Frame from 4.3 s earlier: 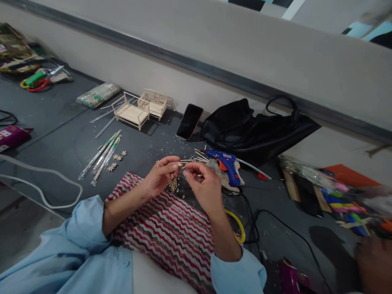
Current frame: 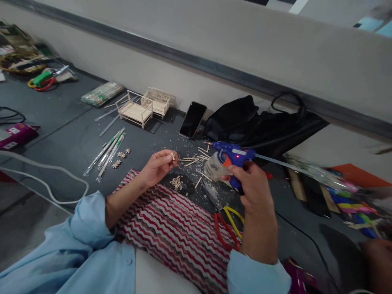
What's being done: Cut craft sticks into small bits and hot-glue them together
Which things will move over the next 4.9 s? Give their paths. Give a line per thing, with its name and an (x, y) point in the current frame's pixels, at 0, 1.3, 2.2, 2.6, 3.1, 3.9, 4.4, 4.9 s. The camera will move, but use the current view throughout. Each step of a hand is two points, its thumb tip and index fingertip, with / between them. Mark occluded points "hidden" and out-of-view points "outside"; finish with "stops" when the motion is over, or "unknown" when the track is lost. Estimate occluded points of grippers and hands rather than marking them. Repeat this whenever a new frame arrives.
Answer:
blue hot glue gun: (236, 156) (217, 166) (219, 166) (244, 162) (232, 160) stops
right hand: (226, 164)/(229, 161) (206, 169)/(210, 185) (209, 168)/(209, 183) (232, 166)/(234, 166) (226, 162)/(231, 163) (189, 175)/(184, 174) (181, 175)/(178, 177) (187, 168)/(186, 171)

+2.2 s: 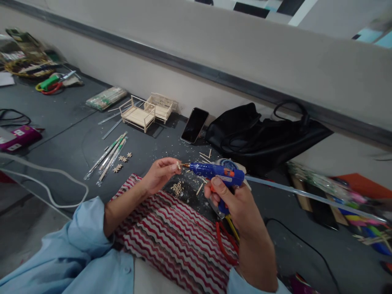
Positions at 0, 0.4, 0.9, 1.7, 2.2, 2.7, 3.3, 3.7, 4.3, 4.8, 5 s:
blue hot glue gun: (222, 175) (247, 171) (234, 167) stops
small wooden flower piece: (179, 166) (177, 163) (176, 162) (177, 162) (177, 163) (180, 166) (184, 174) (185, 176) stops
left hand: (178, 166)/(179, 165) (177, 164)/(178, 163) (176, 163)/(176, 163) (176, 163)/(176, 164) (177, 164)/(177, 164) (179, 168)/(180, 168) (184, 176)/(183, 174) (185, 179)/(184, 176) (186, 181)/(185, 178) stops
right hand: (211, 176)/(211, 191) (235, 174)/(236, 174) (228, 169)/(233, 170) (190, 181)/(185, 181) (182, 181)/(179, 182) (189, 175)/(187, 177) (189, 177)/(189, 181) stops

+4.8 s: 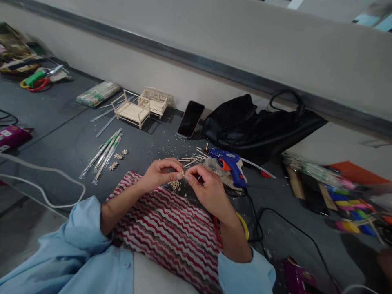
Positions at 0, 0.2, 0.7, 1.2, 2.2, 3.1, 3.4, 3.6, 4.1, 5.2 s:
blue hot glue gun: (230, 160) (230, 160) (230, 160) (230, 160) (230, 160) (230, 160) (230, 160) (230, 160) (230, 160) (242, 149)
small wooden flower piece: (183, 173) (183, 173) (181, 168) (181, 167) (183, 170) (183, 172) (183, 171) (183, 172) (174, 159) (172, 158)
left hand: (183, 176)/(182, 174) (183, 177)/(182, 174) (181, 170)/(179, 166) (181, 168)/(180, 166) (183, 173)/(181, 168) (186, 175)/(183, 173) (185, 175)/(183, 173) (185, 175)/(183, 173) (176, 160)/(174, 158) (173, 158)/(173, 157)
right hand: (186, 173)/(187, 178) (186, 173)/(187, 178) (185, 173)/(184, 174) (183, 171)/(183, 174) (186, 172)/(186, 175) (185, 173)/(185, 176) (184, 172)/(185, 175) (185, 172)/(185, 175) (184, 173)/(182, 174) (234, 162)/(236, 159)

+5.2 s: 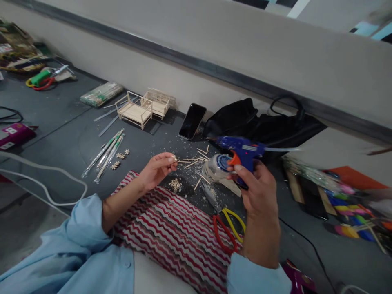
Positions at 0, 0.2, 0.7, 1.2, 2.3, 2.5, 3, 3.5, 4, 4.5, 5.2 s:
blue hot glue gun: (243, 151) (241, 155) (216, 164) (215, 164) (215, 165) (215, 165) (237, 163) (233, 166) (227, 163) stops
small wooden flower piece: (174, 158) (174, 157) (175, 158) (176, 160) (178, 162) (178, 162) (176, 159) (172, 159) (168, 160) (165, 156) (170, 160)
left hand: (174, 159)/(174, 158) (174, 159)/(174, 158) (175, 160)/(175, 157) (176, 160)/(176, 160) (178, 162)/(178, 161) (178, 162)/(178, 162) (177, 161)/(177, 160) (173, 160)/(172, 158) (168, 159)/(168, 158) (166, 155)/(165, 156) (170, 160)/(171, 160)
right hand: (235, 164)/(237, 162) (233, 167)/(229, 159) (209, 171)/(208, 171) (209, 171)/(209, 175) (208, 172)/(212, 177) (208, 172)/(211, 176) (231, 173)/(228, 169) (229, 167)/(229, 170) (228, 167)/(232, 168) (174, 183)/(171, 185) (179, 171)/(179, 172)

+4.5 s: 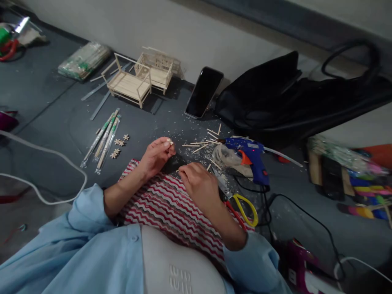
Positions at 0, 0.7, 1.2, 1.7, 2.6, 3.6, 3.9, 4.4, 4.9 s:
small wooden flower piece: (170, 143) (177, 149) (187, 159) stops
left hand: (171, 143)/(170, 142) (177, 149)/(177, 148) (186, 159)/(184, 157) stops
right hand: (182, 172)/(179, 174) (188, 160)/(187, 161) (193, 158)/(191, 157) stops

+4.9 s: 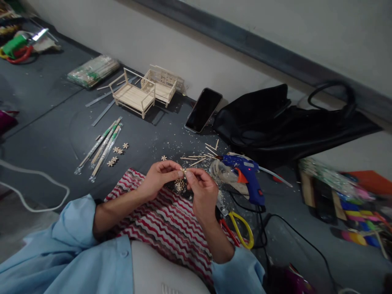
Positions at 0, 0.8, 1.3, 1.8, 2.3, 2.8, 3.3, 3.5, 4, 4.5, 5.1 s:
right hand: (189, 171)/(187, 170) (189, 170)/(187, 171) (188, 171)/(186, 173) (189, 172)/(188, 170) (188, 172)/(187, 172) (190, 172)/(190, 167) (195, 170)/(193, 176) (197, 170)/(193, 178) (198, 171)/(195, 175) (217, 169)/(208, 184) (188, 173)/(186, 174)

